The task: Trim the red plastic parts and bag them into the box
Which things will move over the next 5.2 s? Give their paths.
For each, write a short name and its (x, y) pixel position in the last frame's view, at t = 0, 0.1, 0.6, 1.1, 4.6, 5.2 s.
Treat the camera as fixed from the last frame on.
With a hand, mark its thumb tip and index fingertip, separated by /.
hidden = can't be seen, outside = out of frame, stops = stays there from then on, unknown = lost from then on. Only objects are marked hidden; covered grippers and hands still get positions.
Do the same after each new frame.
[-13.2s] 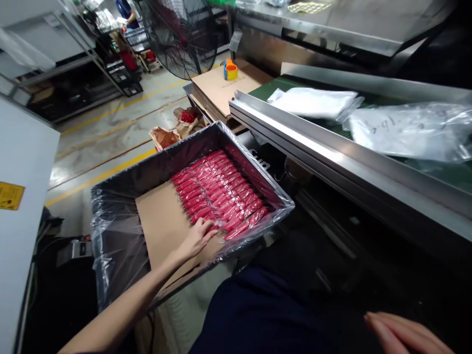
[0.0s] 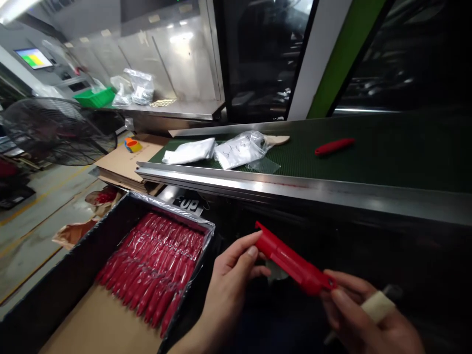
red plastic shell: (294, 264) (296, 264) (292, 263) (284, 261) hidden (332, 303)
trimming knife with cream handle: (375, 309) (379, 303) (369, 298) (362, 307) hidden (460, 317)
left hand: (257, 245)/(263, 234) (260, 249)/(265, 241) (261, 252)/(263, 244) (260, 250)/(258, 241) unknown
right hand: (331, 289)/(325, 274) (336, 290)/(327, 274) (339, 285)/(326, 270) (322, 291)/(315, 269) unknown

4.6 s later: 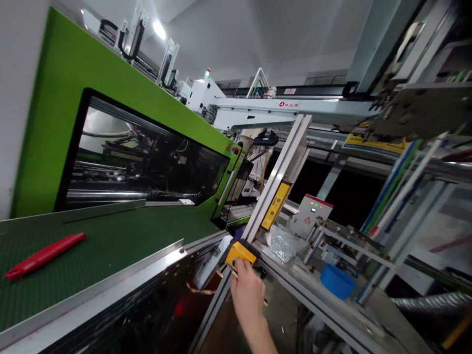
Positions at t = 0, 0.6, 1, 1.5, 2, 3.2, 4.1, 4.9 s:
right hand: (237, 273)/(235, 265) outside unknown

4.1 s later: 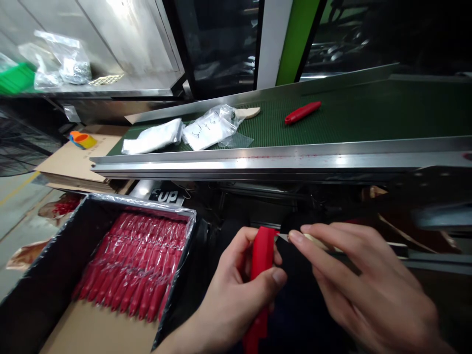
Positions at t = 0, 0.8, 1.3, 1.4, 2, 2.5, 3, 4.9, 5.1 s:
red plastic shell: (260, 280) (255, 291) (255, 293) (256, 295) (258, 299) (260, 299) (261, 301) (285, 136) (285, 136)
red plastic shell: (302, 113) (302, 113) (302, 113) (302, 113) (302, 113) (302, 113) (302, 113) (282, 195) (272, 259)
trimming knife with cream handle: (319, 245) (329, 254) (333, 257) (329, 255) (327, 257) (328, 258) (328, 258) (350, 202) (330, 216)
left hand: (290, 267)/(275, 258) (273, 265)/(279, 252) (268, 267)/(284, 265) (268, 267)/(285, 269) (269, 267)/(285, 271) (269, 268)/(285, 272) (272, 270)/(288, 274) (307, 175)/(302, 155) (294, 245)/(288, 227)
right hand: (319, 254)/(294, 237) (315, 263)/(291, 244) (320, 265)/(298, 250) (314, 268)/(295, 254) (315, 270)/(297, 256) (314, 271)/(297, 257) (316, 271)/(300, 259) (353, 217)/(340, 198) (324, 228)/(304, 211)

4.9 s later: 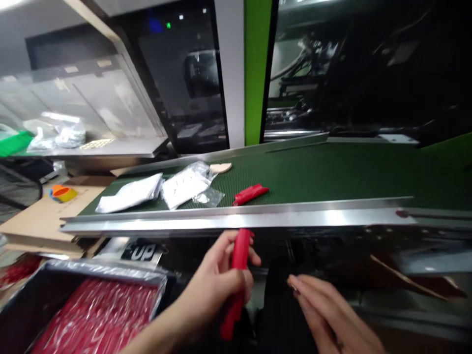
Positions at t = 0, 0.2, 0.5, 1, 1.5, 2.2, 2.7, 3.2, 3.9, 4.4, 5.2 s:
red plastic shell: (237, 280) outside outside outside outside outside outside outside outside outside outside
trimming knife with cream handle: (298, 291) (275, 316) (258, 338) (249, 341) outside outside (247, 334) (254, 346) (257, 351) (263, 348) (255, 349)
left hand: (250, 265)/(251, 237) outside/(242, 326) outside/(225, 345) outside (199, 340)/(213, 345) (192, 307)/(207, 306) outside/(209, 338) outside/(216, 350) outside outside outside
right hand: (305, 309)/(285, 289) (275, 330)/(248, 313) (260, 348)/(232, 335) outside/(222, 341) outside outside (256, 353)/(226, 333) (252, 353)/(223, 333) outside/(225, 349) outside/(230, 341) outside

